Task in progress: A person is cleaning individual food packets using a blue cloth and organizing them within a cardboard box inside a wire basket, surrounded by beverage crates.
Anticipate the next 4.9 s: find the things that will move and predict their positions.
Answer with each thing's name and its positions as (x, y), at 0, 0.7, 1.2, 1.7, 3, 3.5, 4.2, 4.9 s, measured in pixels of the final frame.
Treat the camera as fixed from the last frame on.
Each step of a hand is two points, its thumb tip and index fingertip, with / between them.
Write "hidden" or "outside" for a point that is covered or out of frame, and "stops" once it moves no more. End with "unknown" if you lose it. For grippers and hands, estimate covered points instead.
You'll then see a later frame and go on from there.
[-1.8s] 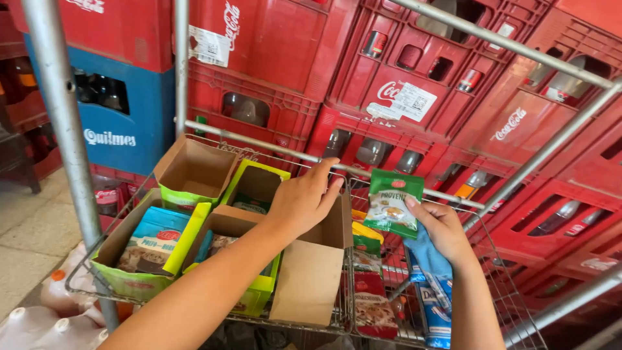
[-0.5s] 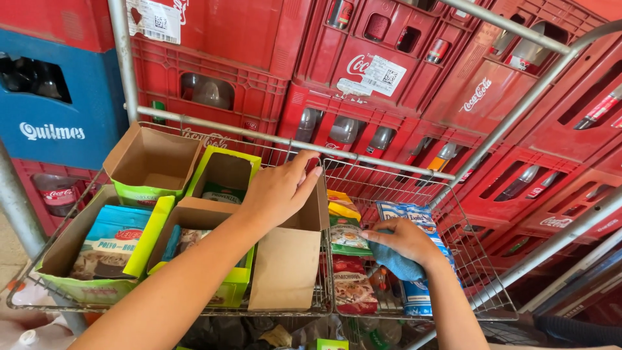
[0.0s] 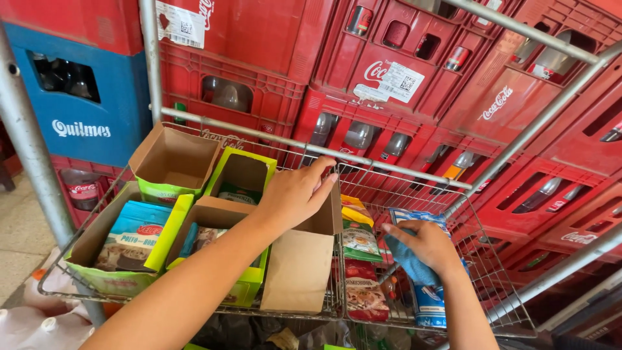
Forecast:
green Provenzal seasoning packet: hidden hidden hidden hidden hidden hidden (255, 181) (339, 164)
blue cleaning cloth: (410, 259) (373, 195) (358, 202) (362, 211) (364, 212) (364, 212) (364, 213) (361, 218)
left hand: (331, 182)/(334, 165) (327, 178)/(328, 168) (327, 178)/(326, 180) (313, 163)/(306, 167) (238, 190)/(240, 187) (240, 191)/(240, 190) (249, 177)/(247, 182) (332, 170)/(347, 155)
right hand: (385, 227)/(390, 234) (366, 167)/(365, 170) (347, 183)/(348, 184) (351, 186)/(350, 188) (350, 187)/(349, 189) (350, 188)/(349, 190) (350, 188)/(350, 190) (346, 196)/(342, 189)

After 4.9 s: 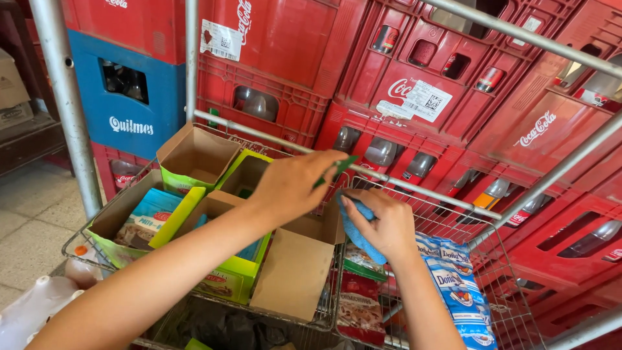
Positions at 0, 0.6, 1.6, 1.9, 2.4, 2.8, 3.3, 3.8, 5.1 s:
green Provenzal seasoning packet: (336, 169) (368, 182) (338, 198) (327, 181) (322, 204) (319, 221) (319, 193) (316, 183) (302, 163)
blue cleaning cloth: (359, 227) (366, 235) (374, 247) (371, 225) (337, 201) (334, 205) (348, 200) (356, 197) (331, 210)
left hand: (328, 173)/(346, 161) (362, 215)/(379, 173) (332, 165)/(351, 185) (322, 155)/(334, 167) (338, 180)/(352, 181) (324, 176)/(345, 187) (315, 158)/(347, 171) (302, 142)/(340, 158) (270, 123)/(310, 124)
right hand: (346, 203)/(344, 197) (378, 192)/(373, 214) (356, 201)/(349, 210) (358, 184)/(353, 190) (326, 209)/(346, 185) (332, 193)/(333, 174) (349, 184)/(350, 166) (359, 186)/(362, 169) (327, 201)/(323, 186)

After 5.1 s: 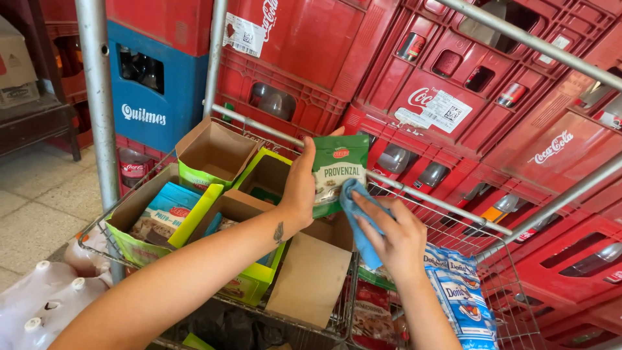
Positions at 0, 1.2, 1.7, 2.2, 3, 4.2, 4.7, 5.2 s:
green Provenzal seasoning packet: (339, 173) (334, 174) (361, 187) (357, 198) (348, 178) (362, 190) (352, 188) (349, 221)
blue cleaning cloth: (362, 222) (366, 217) (349, 226) (382, 211) (372, 220) (359, 219) (361, 219) (371, 221)
left hand: (313, 130)/(350, 133) (304, 142)/(338, 127) (341, 157)/(374, 154) (352, 160)/(387, 162) (332, 135)/(361, 133) (362, 162)/(373, 172) (349, 153)/(350, 165) (375, 175)/(391, 196)
right hand: (357, 212)/(355, 197) (368, 206)/(379, 188) (343, 220)/(350, 195) (392, 193)/(403, 173) (355, 221)/(363, 200) (351, 220)/(350, 207) (355, 221)/(353, 206) (366, 212)/(367, 198)

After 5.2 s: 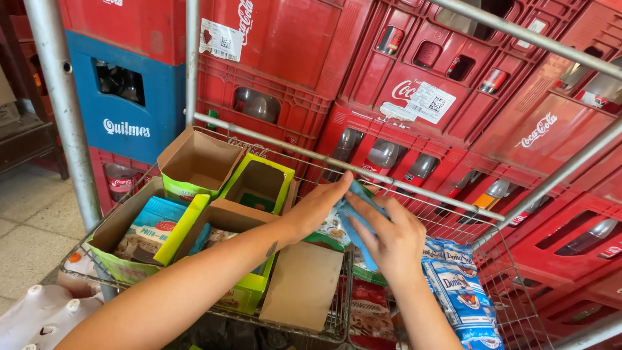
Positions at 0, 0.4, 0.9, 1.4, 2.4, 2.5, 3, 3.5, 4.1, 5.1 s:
green Provenzal seasoning packet: (335, 224) (347, 213) (337, 195) (331, 183) (335, 217) (351, 194) (327, 173) (344, 188) (345, 205) (344, 217)
blue cleaning cloth: (358, 222) (385, 207) (372, 215) (369, 220) (359, 221) (348, 225) (358, 221) (337, 225) (379, 209) (373, 215)
left hand: (357, 176)/(377, 195) (346, 185)/(369, 202) (322, 150)/(362, 165) (307, 143)/(342, 144) (333, 160)/(366, 178) (341, 164)/(372, 186) (295, 135)/(325, 124) (325, 147)/(351, 147) (340, 177)/(361, 190) (343, 180)/(364, 196)
right hand: (352, 213)/(352, 199) (380, 192)/(387, 177) (365, 194)/(372, 180) (360, 205)/(364, 191) (347, 212)/(353, 192) (335, 221)/(340, 204) (349, 221)/(354, 204) (328, 225)/(327, 211) (373, 194)/(384, 179) (367, 202)/(377, 188)

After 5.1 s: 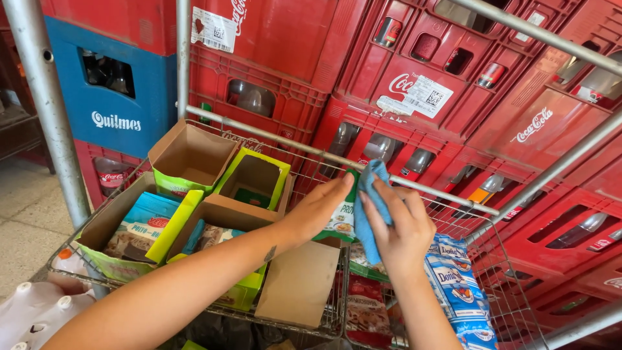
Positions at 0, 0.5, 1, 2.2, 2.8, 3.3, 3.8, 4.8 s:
green Provenzal seasoning packet: (341, 211) (323, 170) (332, 176) (355, 204) (338, 206) (333, 213) (334, 192) (335, 179)
blue cleaning cloth: (370, 209) (349, 222) (399, 205) (376, 220) (375, 210) (357, 220) (367, 215) (326, 231)
left hand: (341, 174)/(362, 190) (293, 144)/(313, 143) (310, 143)/(337, 151) (378, 214)/(373, 178) (346, 181)/(359, 183) (343, 168)/(366, 194) (320, 152)/(344, 166) (308, 147)/(331, 163)
right hand: (365, 196)/(375, 182) (339, 213)/(344, 199) (408, 181)/(411, 179) (372, 196)/(369, 188) (371, 192)/(381, 176) (350, 203)/(357, 189) (367, 199)/(374, 188) (317, 225)/(318, 206)

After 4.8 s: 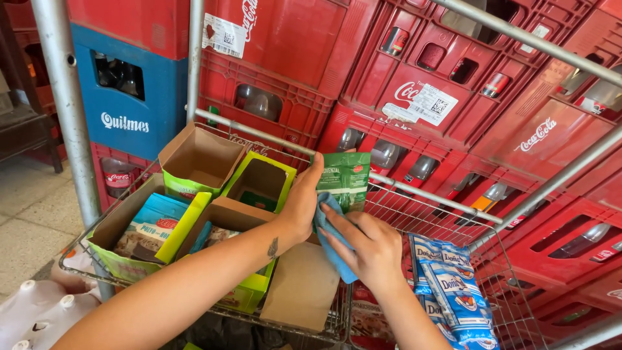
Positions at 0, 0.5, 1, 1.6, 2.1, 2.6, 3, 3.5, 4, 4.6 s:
green Provenzal seasoning packet: (343, 185) (335, 180) (341, 186) (341, 204) (348, 200) (338, 208) (352, 203) (346, 214) (331, 177) (338, 209)
blue cleaning cloth: (334, 236) (375, 216) (363, 227) (391, 212) (348, 233) (374, 219) (348, 235) (388, 218) (361, 230) (360, 225)
left hand: (318, 153)/(340, 169) (311, 144)/(328, 162) (328, 146)/(344, 167) (346, 164)/(341, 174) (351, 164)/(352, 181) (339, 170)/(347, 184) (354, 169)/(371, 189) (345, 183)/(361, 201) (305, 143)/(328, 160) (348, 172)/(366, 190)
right hand: (326, 230)/(328, 211) (371, 201)/(379, 189) (356, 221)/(356, 205) (388, 200)/(397, 186) (341, 226)/(338, 213) (369, 210)/(375, 197) (341, 227)/(339, 211) (388, 193)/(398, 184) (349, 210)/(355, 199) (352, 211)/(359, 197)

